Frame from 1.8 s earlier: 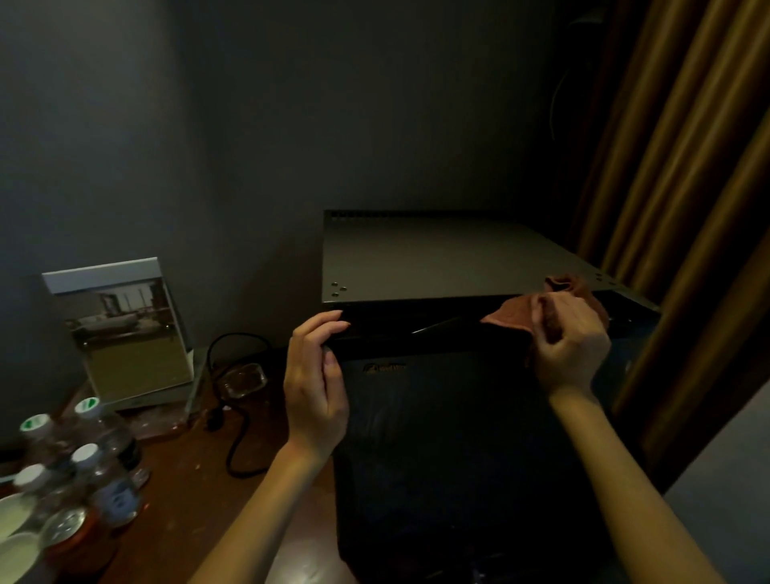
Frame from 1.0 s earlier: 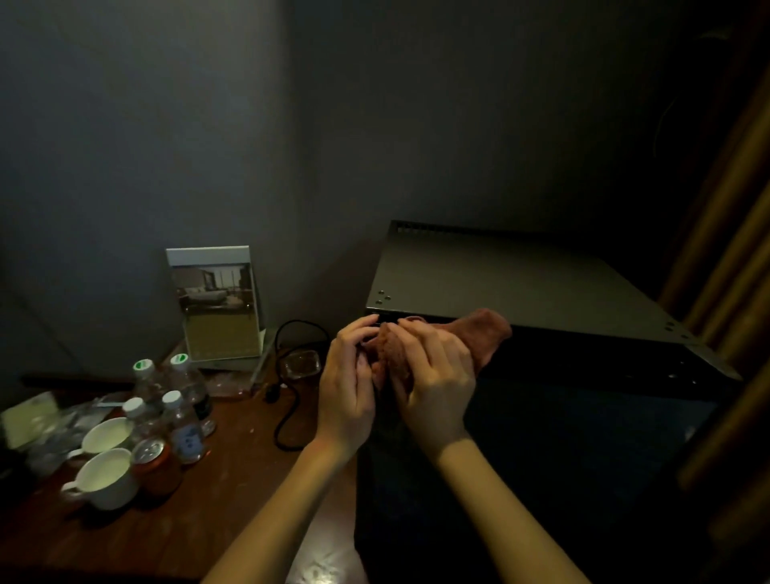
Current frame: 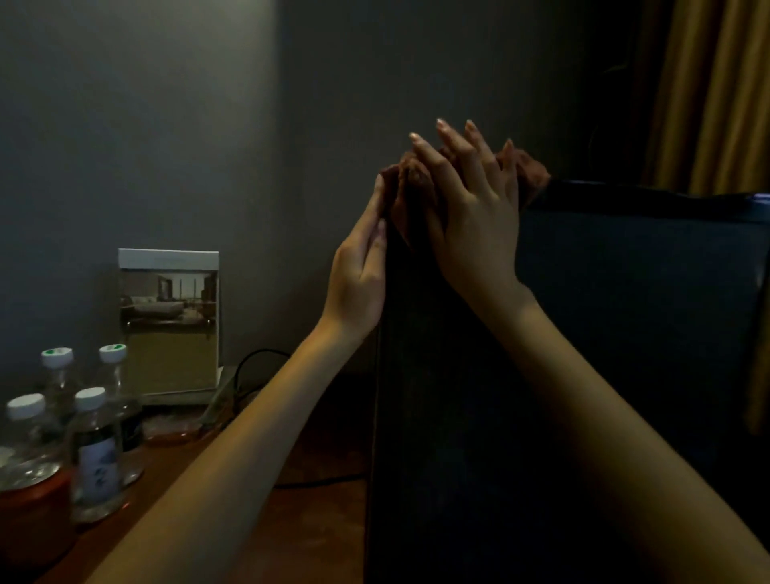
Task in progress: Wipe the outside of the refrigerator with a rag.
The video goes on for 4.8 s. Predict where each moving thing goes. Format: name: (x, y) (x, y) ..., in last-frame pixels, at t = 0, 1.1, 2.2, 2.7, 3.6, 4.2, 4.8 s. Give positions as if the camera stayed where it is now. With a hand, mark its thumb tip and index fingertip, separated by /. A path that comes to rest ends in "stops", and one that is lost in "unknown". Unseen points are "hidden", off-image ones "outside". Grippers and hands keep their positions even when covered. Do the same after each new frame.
reddish-brown rag: (460, 183) (466, 448) (655, 489) (413, 546) (426, 434) (359, 411) (355, 420)
left hand: (386, 228)/(378, 188) (407, 439)/(386, 382) (482, 504)/(488, 434) (341, 522)/(323, 472) (371, 533)/(364, 480) (363, 515)/(357, 485) (347, 534)/(367, 527)
right hand: (420, 177)/(422, 135) (406, 495)/(407, 421) (637, 501)/(684, 481) (362, 575)/(412, 496) (389, 472)/(374, 416) (356, 447)/(335, 401) (344, 466)/(349, 436)

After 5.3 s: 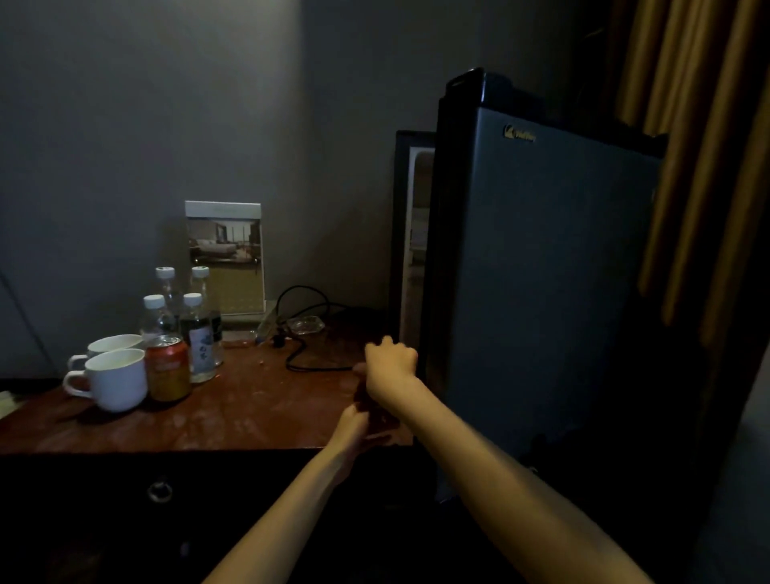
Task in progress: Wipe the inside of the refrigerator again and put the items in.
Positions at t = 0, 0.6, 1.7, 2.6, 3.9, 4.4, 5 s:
reddish-brown rag: (371, 385) (399, 384) (655, 456) (628, 360) (523, 240) (490, 249) (502, 250)
black mini fridge door: (547, 295) (569, 303) (621, 251) stops
left hand: (380, 405)/(391, 402) (422, 427)/(440, 432) (630, 462)/(648, 448) (617, 440)/(605, 393) (447, 263)/(441, 224) (427, 306)/(428, 268) (429, 273)/(430, 222)
right hand: (370, 374)/(373, 347) (411, 383)/(406, 341) (669, 478)/(660, 418) (633, 355)/(629, 318) (523, 234)/(543, 214) (496, 247)/(485, 245) (510, 218)/(511, 208)

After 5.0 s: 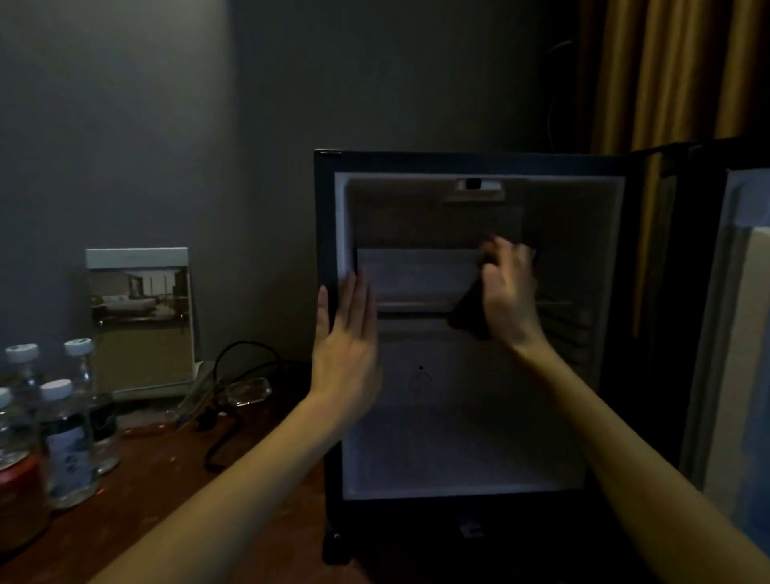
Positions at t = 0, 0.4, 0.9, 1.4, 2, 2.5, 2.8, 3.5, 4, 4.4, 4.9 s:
reddish-brown rag: (474, 303) (426, 290) (415, 298) (416, 299) (427, 289) (426, 289) (452, 287) (485, 296) (529, 292) (536, 354) (513, 437)
left hand: (376, 342)/(369, 275) (384, 343)/(372, 290) (376, 354)/(366, 295) (377, 360)/(366, 300) (382, 357)/(369, 298) (394, 343)/(379, 286) (419, 335)/(408, 293) (431, 306)/(420, 289) (413, 316)/(416, 296) (384, 420)/(392, 356) (350, 526)/(368, 467)
right hand: (481, 262)/(482, 247) (372, 293)/(376, 299) (393, 298)/(379, 296) (395, 297)/(383, 298) (417, 287)/(411, 280) (419, 285)/(418, 280) (464, 284)/(454, 280) (486, 293)/(472, 289) (530, 293)/(527, 276) (558, 349)/(522, 333) (510, 441)/(506, 419)

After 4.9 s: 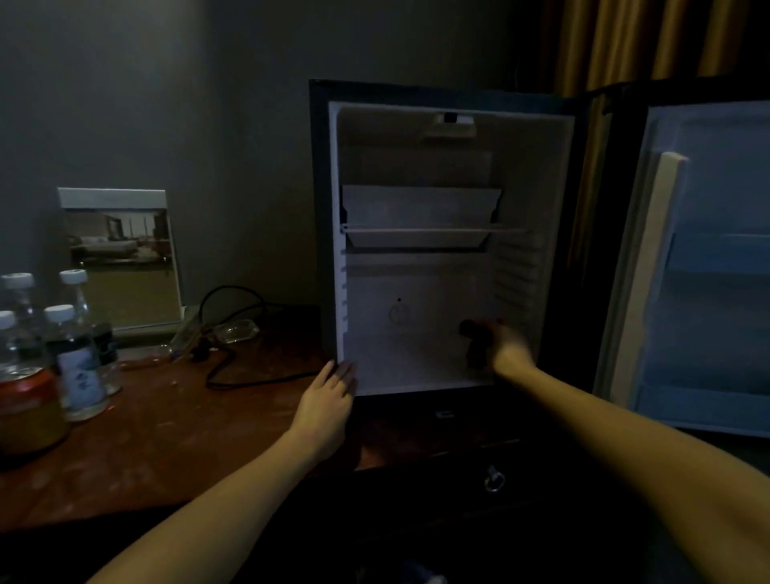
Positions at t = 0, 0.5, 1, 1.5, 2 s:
reddish-brown rag: (479, 342) (471, 346) (368, 371) (447, 337) (354, 355)
left hand: (347, 412)/(360, 369) (333, 440)/(363, 399) (343, 410)/(359, 393) stops
right hand: (477, 344)/(474, 330) (460, 349)/(459, 341) (374, 381)/(359, 364) (431, 343)/(433, 335) (352, 357)/(345, 351)

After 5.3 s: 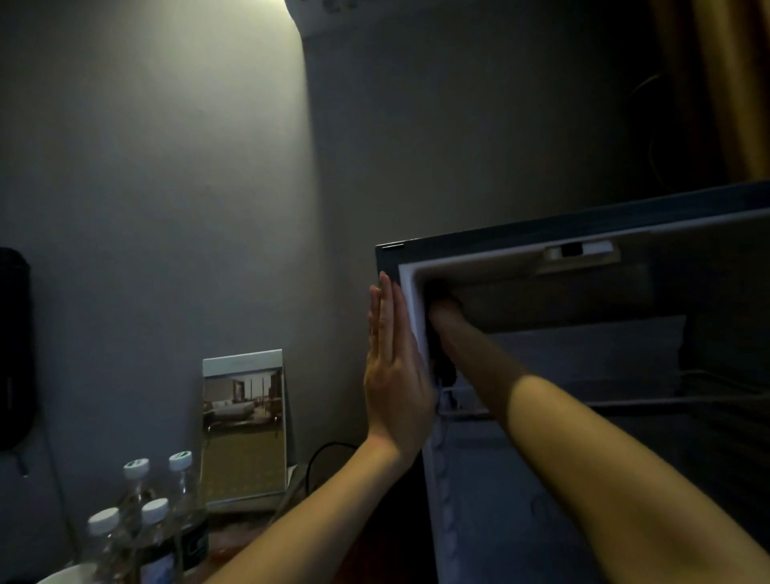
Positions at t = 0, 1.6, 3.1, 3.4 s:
reddish-brown rag: (440, 331) (547, 312) hidden (675, 318)
left hand: (407, 333)/(389, 289) (501, 374)/(453, 329) (502, 380)/(446, 330) (510, 384)/(456, 333)
right hand: (435, 297)/(430, 296) (520, 311)/(522, 308) unknown

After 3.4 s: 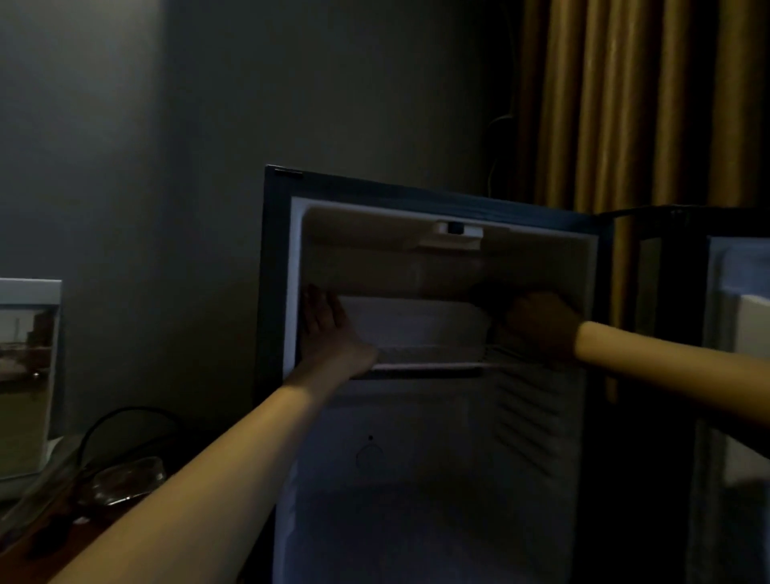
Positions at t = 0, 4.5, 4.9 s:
reddish-brown rag: (496, 303) (394, 568) (361, 525)
left hand: (368, 344)/(325, 290) (395, 580)/(396, 555) unknown

